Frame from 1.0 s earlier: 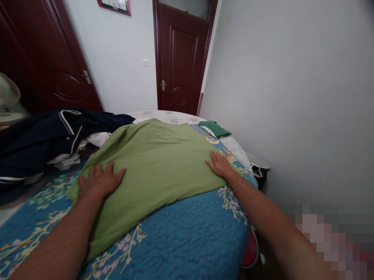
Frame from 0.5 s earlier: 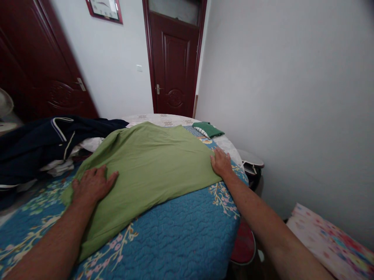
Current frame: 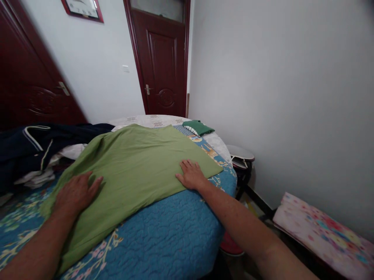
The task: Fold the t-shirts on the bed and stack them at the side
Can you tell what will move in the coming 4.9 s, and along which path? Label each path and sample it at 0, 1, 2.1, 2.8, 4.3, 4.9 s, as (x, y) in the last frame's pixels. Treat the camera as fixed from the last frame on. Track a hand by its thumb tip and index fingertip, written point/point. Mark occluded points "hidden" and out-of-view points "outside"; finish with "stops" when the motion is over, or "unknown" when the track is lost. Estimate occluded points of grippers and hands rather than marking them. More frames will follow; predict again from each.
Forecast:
light green t-shirt: (136, 166) (136, 174) (136, 171) (136, 170) (143, 161) (139, 163)
left hand: (103, 180)/(94, 174) (61, 279)/(68, 247) (65, 212)/(81, 191) (68, 232)/(84, 218) unknown
right hand: (176, 175)/(180, 163) (206, 158)/(208, 159) (191, 180)/(190, 179) (187, 182)/(183, 177) (205, 154)/(205, 155) (206, 156)/(205, 155)

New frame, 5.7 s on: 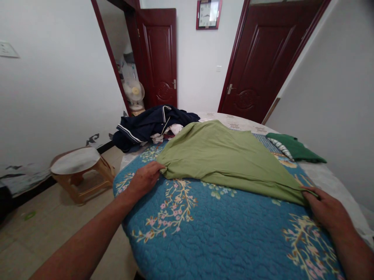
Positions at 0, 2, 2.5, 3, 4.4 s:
light green t-shirt: (222, 156) (218, 150) (214, 148) (216, 150) (217, 148)
left hand: (160, 169)/(165, 168) (179, 142)/(177, 139) (176, 142)/(175, 139) (178, 136)/(177, 137) (180, 157)/(178, 153)
right hand: (305, 191)/(301, 188) (308, 157)/(303, 156) (279, 160)/(277, 164) (281, 162)/(283, 164) (292, 172)/(290, 168)

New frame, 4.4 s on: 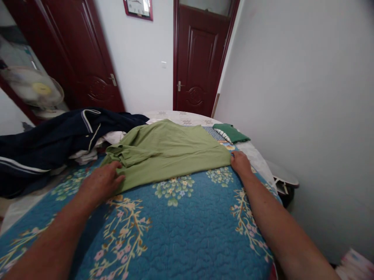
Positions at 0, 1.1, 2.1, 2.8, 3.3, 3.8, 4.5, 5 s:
light green t-shirt: (171, 152) (168, 153) (175, 174) (184, 169) (184, 168) (184, 169) stops
left hand: (124, 176)/(122, 171) (110, 189)/(111, 190) (92, 191)/(102, 178) (124, 166)/(131, 161) (114, 172)/(116, 162) (119, 174)/(117, 161) (123, 174)/(128, 168) (114, 161)/(117, 158)
right hand: (233, 156)/(232, 153) (234, 164)/(233, 163) (240, 178)/(238, 176) (139, 185)/(133, 174) (154, 154)/(152, 159) (159, 153)/(157, 152) (154, 160)/(150, 158) (155, 157)/(152, 153)

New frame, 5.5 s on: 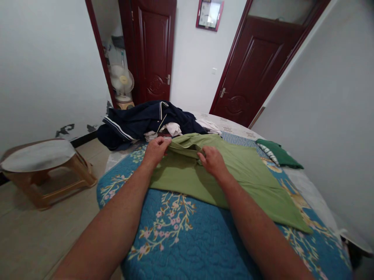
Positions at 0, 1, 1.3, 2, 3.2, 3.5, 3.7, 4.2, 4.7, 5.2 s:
light green t-shirt: (231, 173) (222, 168) (222, 168) (229, 169) (218, 174) (220, 170) (218, 171) (219, 170) (224, 170) (223, 171)
left hand: (171, 140)/(168, 147) (167, 153)/(163, 157) (202, 179)/(194, 176) (197, 180)/(195, 180) (164, 166)/(161, 157) (166, 169)/(163, 160) (164, 165)/(160, 159) (188, 169)/(190, 159) (190, 170)/(187, 158) (190, 169)/(185, 157)
right hand: (200, 154)/(202, 155) (204, 169)/(202, 172) (202, 171)/(199, 169) (205, 169)/(204, 165) (195, 187)/(195, 188) (204, 182)/(204, 183) (203, 188)/(203, 189) (205, 191)/(204, 192) (201, 164)/(203, 160) (205, 166)/(204, 165)

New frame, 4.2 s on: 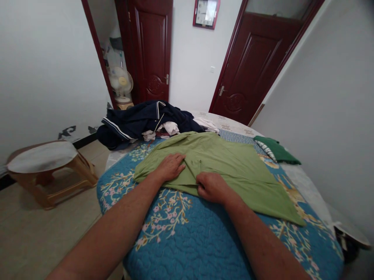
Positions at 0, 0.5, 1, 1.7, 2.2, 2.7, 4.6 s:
left hand: (185, 166)/(187, 157) (187, 167)/(184, 155) (187, 166)/(182, 154) (180, 160)/(174, 151) (177, 161)/(172, 150) unknown
right hand: (201, 187)/(200, 187) (198, 161)/(200, 157) (202, 163)/(201, 162) (185, 170)/(192, 158) (220, 177)/(225, 165) (272, 189)/(275, 180) (269, 185)/(274, 179)

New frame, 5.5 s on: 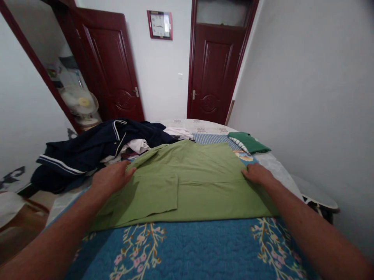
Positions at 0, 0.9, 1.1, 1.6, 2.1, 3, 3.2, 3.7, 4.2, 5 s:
light green t-shirt: (185, 180) (186, 183) (186, 183) (185, 183) (186, 185) (187, 191) (185, 186) (186, 182) (184, 180) (184, 192)
left hand: (134, 168)/(129, 166) (154, 144)/(154, 146) (146, 141)/(146, 143) (158, 150)/(157, 153) (166, 158)/(161, 161) unknown
right hand: (242, 170)/(247, 171) (224, 144)/(223, 143) (227, 143)/(226, 143) (228, 144)/(230, 144) (228, 144)/(229, 145) (228, 144)/(229, 144) (227, 145)/(227, 144) (233, 138)/(232, 137) unknown

